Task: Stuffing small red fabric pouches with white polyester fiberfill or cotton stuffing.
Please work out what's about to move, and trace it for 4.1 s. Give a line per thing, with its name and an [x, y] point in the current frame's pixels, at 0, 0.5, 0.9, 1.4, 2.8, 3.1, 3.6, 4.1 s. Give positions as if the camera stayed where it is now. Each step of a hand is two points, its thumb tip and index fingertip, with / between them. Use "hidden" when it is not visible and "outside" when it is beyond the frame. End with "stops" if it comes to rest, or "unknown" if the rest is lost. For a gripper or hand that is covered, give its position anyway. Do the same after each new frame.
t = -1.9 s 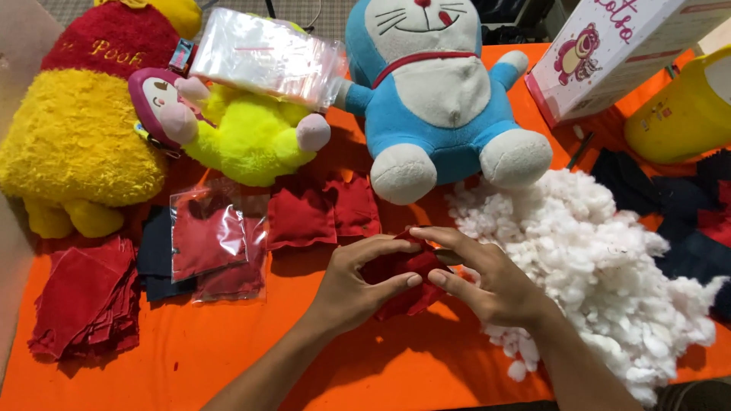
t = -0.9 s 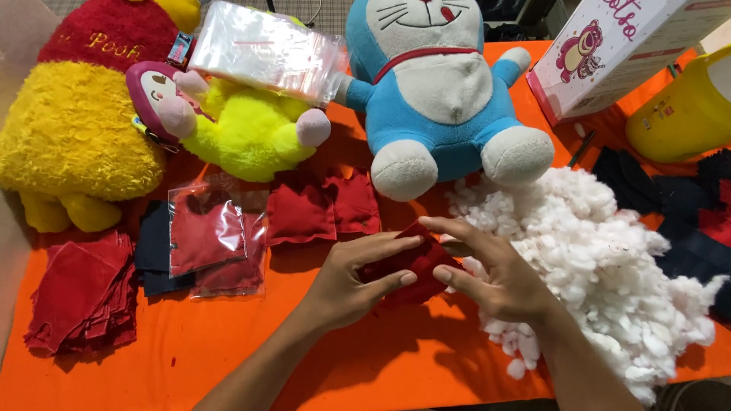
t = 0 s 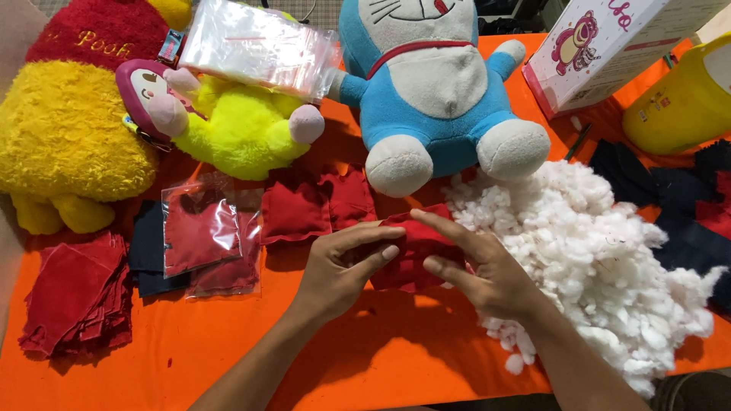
red fabric pouch: [413, 250] [411, 251] [413, 265] [415, 243] [387, 218] [387, 219] [392, 236] [395, 236]
left hand: [391, 251]/[399, 227] [398, 253]/[399, 218] [406, 268]/[411, 233] [398, 253]/[401, 215] [365, 234]/[371, 208] [363, 221]/[371, 199] [384, 238]/[384, 225] [380, 234]/[384, 228]
right hand: [420, 266]/[405, 210] [431, 265]/[417, 219] [422, 275]/[400, 223] [414, 262]/[403, 215] [434, 246]/[426, 223] [434, 247]/[419, 246] [444, 229]/[420, 223] [444, 233]/[429, 226]

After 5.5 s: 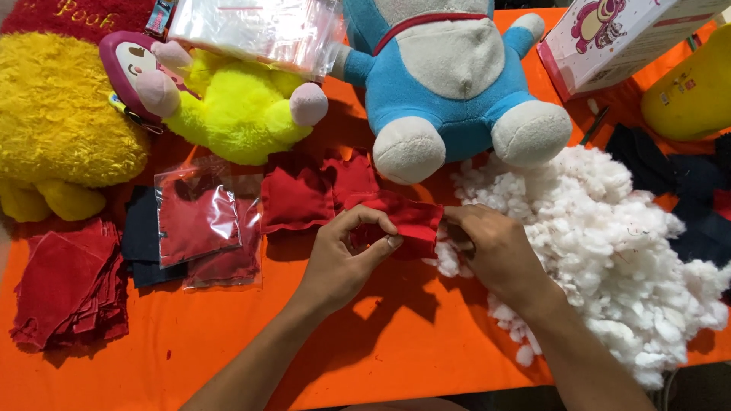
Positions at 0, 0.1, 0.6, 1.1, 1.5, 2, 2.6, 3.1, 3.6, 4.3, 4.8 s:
red fabric pouch: [400, 225] [400, 226] [403, 233] [402, 230] [397, 220] [406, 225] [408, 227] [402, 236] [405, 239] [412, 242] [411, 241]
left hand: [397, 239]/[396, 227] [394, 236]/[395, 225] [396, 241]/[398, 231] [401, 237]/[401, 226] [389, 221]/[390, 213] [398, 231]/[400, 221] [410, 243]/[410, 217] [415, 257]/[416, 219] [411, 243]/[419, 214] [420, 261]/[427, 215] [410, 253]/[422, 210]
right hand: [459, 232]/[445, 220] [457, 228]/[444, 213] [447, 230]/[441, 219] [444, 220]/[434, 210] [454, 215]/[441, 200] [447, 224]/[435, 222] [444, 231]/[447, 216] [437, 257]/[417, 210] [436, 259]/[420, 206] [433, 266]/[418, 208] [435, 263]/[421, 202]

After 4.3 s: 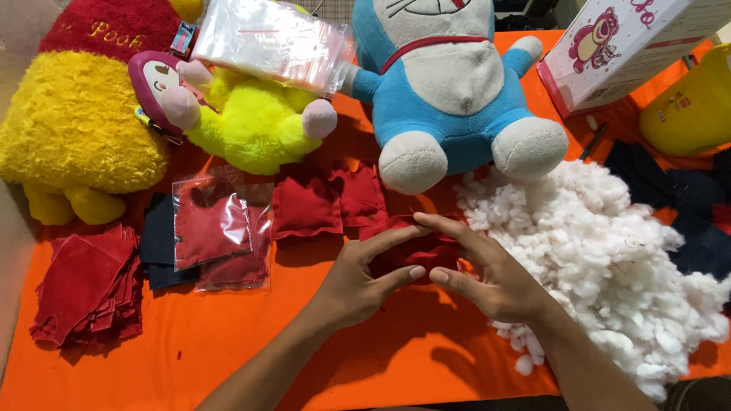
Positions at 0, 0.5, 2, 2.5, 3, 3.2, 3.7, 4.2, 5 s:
red fabric pouch: [416, 249] [414, 248] [433, 228] [434, 232] [430, 239] [418, 226] [416, 242] [410, 243] [404, 233]
left hand: [423, 267]/[429, 223] [414, 259]/[425, 218] [413, 264]/[424, 227] [411, 267]/[425, 230] [413, 264]/[428, 235] [395, 251]/[411, 223] [397, 256]/[410, 223] [396, 247]/[398, 230] [386, 224]/[393, 217]
right hand: [435, 272]/[421, 217] [438, 269]/[424, 211] [430, 258]/[426, 215] [435, 260]/[417, 231] [445, 259]/[431, 228] [512, 256]/[501, 218] [464, 251]/[439, 235] [463, 230]/[447, 228] [470, 233]/[461, 228]

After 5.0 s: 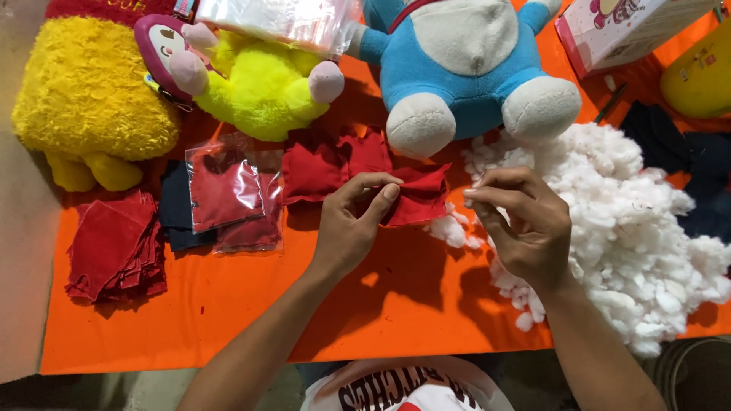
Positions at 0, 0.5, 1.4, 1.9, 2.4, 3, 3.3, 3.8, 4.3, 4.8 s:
red fabric pouch: [411, 196] [415, 199] [418, 202] [424, 196] [426, 202] [435, 216] [438, 220] [439, 210] [441, 219] [438, 210]
left hand: [394, 188]/[401, 181] [399, 191]/[407, 185] [423, 223]/[431, 197] [423, 218]/[436, 195] [423, 224]/[434, 194] [425, 224]/[444, 202] [434, 223]/[453, 198] [416, 215]/[417, 182] [419, 214]/[430, 192] [421, 217]/[434, 198]
right hand: [476, 196]/[468, 190] [460, 197]/[468, 184] [447, 210]/[454, 199] [448, 209]/[436, 197] [444, 222]/[448, 196] [436, 234]/[425, 224] [444, 233]/[425, 227] [459, 215]/[443, 211] [442, 228]/[445, 243] [439, 222]/[436, 229]

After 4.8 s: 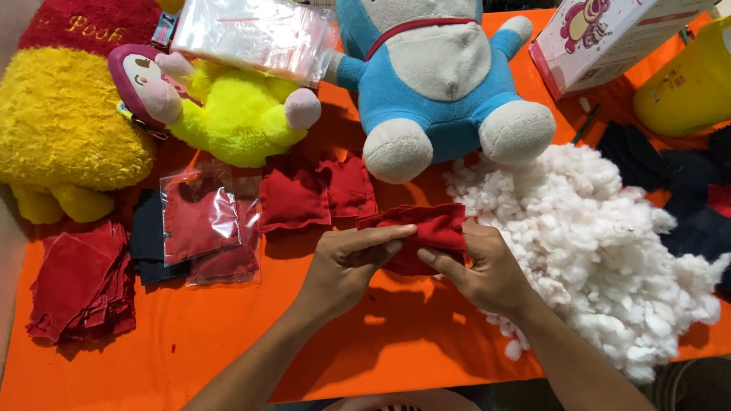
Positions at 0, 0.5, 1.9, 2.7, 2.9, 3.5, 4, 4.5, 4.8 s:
red fabric pouch: [417, 237] [413, 233] [426, 240] [418, 232] [414, 218] [401, 222] [398, 216] [386, 214] [387, 215]
small white stuffing tuft: hidden hidden hidden [441, 269] [441, 269] hidden hidden [440, 225] [437, 222]
left hand: [399, 245]/[412, 225] [392, 238]/[411, 226] [397, 263]/[416, 251] [390, 259]/[416, 235] [387, 248]/[401, 224] [380, 238]/[390, 220] [374, 233]/[389, 215] [378, 220]/[375, 193] [378, 223]/[383, 207]
right hand: [418, 249]/[415, 257] [423, 248]/[416, 235] [420, 267]/[415, 265] [434, 250]/[434, 257] [481, 223]/[471, 214] [452, 233]/[452, 241] [449, 249]/[435, 231] [444, 219]/[432, 208] [444, 228]/[446, 222]

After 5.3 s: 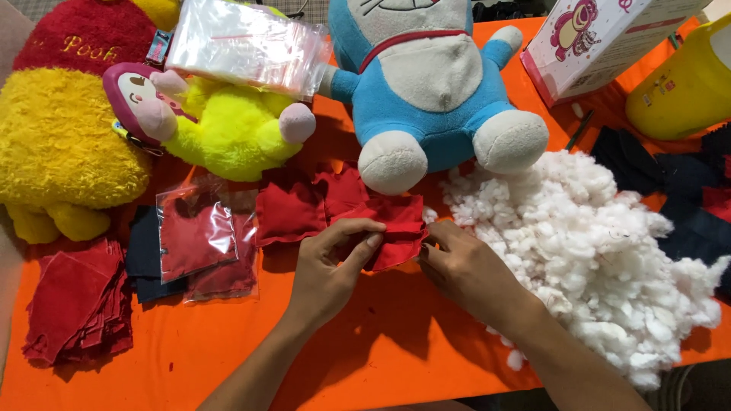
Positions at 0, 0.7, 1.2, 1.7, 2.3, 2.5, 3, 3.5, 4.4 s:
left hand: [375, 239]/[383, 228] [373, 236]/[381, 226] [374, 235]/[381, 226] [375, 230]/[383, 222] [373, 231]/[384, 224] [376, 231]/[386, 224] [378, 236]/[386, 225] [393, 253]/[396, 228] [397, 253]/[403, 231]
right hand: [416, 254]/[420, 255] [425, 251]/[428, 247] [452, 230]/[427, 203] [437, 226]/[437, 218] [447, 213]/[450, 211] [441, 218]/[445, 212] [431, 230]/[425, 223] [437, 225]/[429, 225] [405, 258]/[399, 255]

